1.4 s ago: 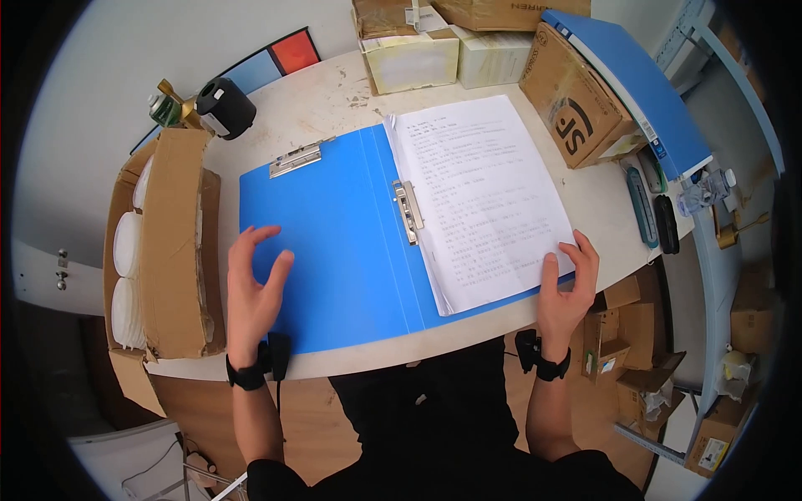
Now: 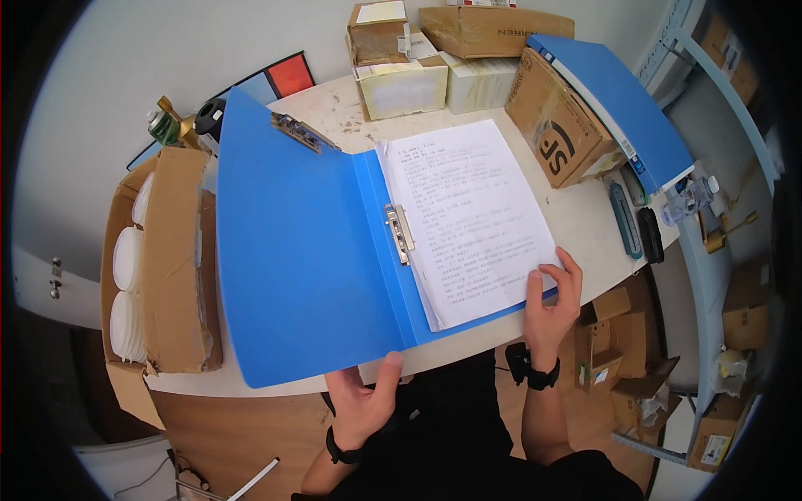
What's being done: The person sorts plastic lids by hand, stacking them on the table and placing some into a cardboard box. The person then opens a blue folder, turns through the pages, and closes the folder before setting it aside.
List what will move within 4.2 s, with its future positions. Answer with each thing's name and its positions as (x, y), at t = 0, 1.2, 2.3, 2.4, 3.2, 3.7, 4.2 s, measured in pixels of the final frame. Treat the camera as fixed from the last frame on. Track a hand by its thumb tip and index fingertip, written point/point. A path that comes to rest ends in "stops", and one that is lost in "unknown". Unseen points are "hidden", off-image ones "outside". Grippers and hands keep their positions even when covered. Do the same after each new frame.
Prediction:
blue clip folder with papers: (388, 238) (478, 244) (496, 243) (496, 237) (503, 209) (652, 112) (629, 109)
left hand: (389, 360)/(350, 320) (425, 371)/(424, 341) (438, 370)/(443, 355) (435, 369)/(440, 354) (430, 361)/(432, 352) stops
right hand: (538, 275)/(542, 268) (563, 299)/(574, 287) (583, 319)/(558, 302) (585, 313)/(561, 292) (599, 292)/(589, 263) (726, 197)/(715, 176) (711, 179)/(716, 179)

